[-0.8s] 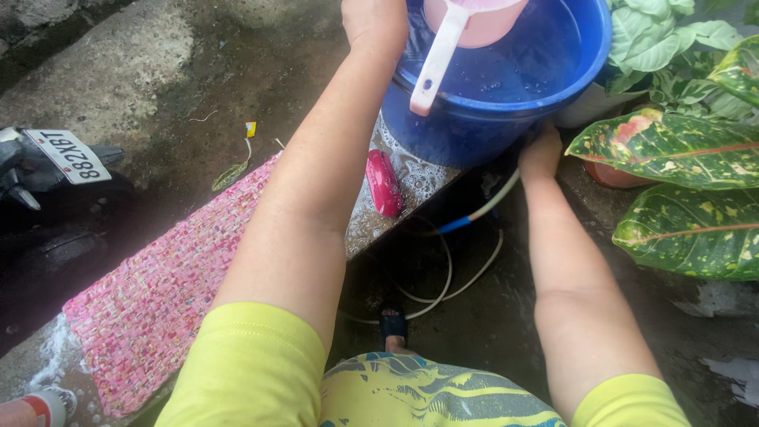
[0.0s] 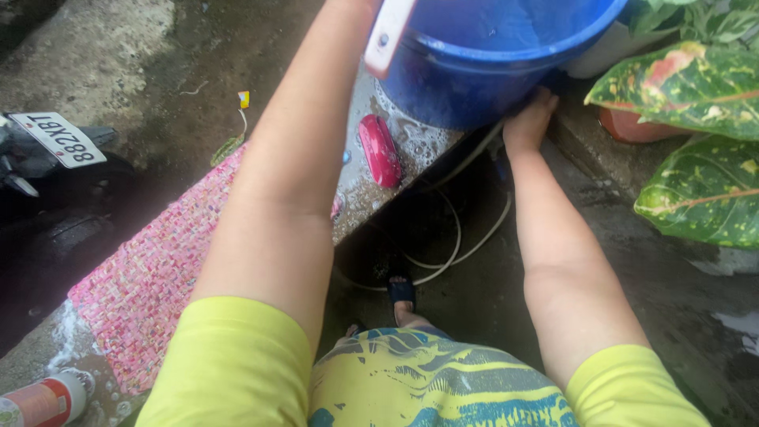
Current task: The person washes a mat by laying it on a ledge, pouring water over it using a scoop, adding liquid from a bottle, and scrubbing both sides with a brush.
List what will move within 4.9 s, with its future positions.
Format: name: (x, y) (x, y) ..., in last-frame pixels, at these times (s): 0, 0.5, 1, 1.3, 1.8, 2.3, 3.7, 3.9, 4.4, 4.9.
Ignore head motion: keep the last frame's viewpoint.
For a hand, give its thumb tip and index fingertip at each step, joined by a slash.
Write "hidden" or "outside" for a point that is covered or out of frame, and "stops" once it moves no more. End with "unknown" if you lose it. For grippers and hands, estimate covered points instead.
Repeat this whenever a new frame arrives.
beige water hose with blue connector: (472, 157) (468, 193) (517, 200) (511, 253) (522, 230) (501, 197) (495, 202) stops
dark pink scrub brush: (379, 151) (379, 151) (379, 151) (379, 151) (379, 151) (379, 151) (379, 151) (379, 151) (263, 218) (172, 251)
right hand: (516, 106)/(529, 91) (499, 151)/(495, 147) (556, 162)/(561, 148) (524, 233)/(546, 214) (547, 197)/(570, 177) (525, 170)/(554, 139) (521, 198)/(530, 191) (377, 189)/(370, 183) (288, 218)/(285, 195) (192, 238)/(187, 221)

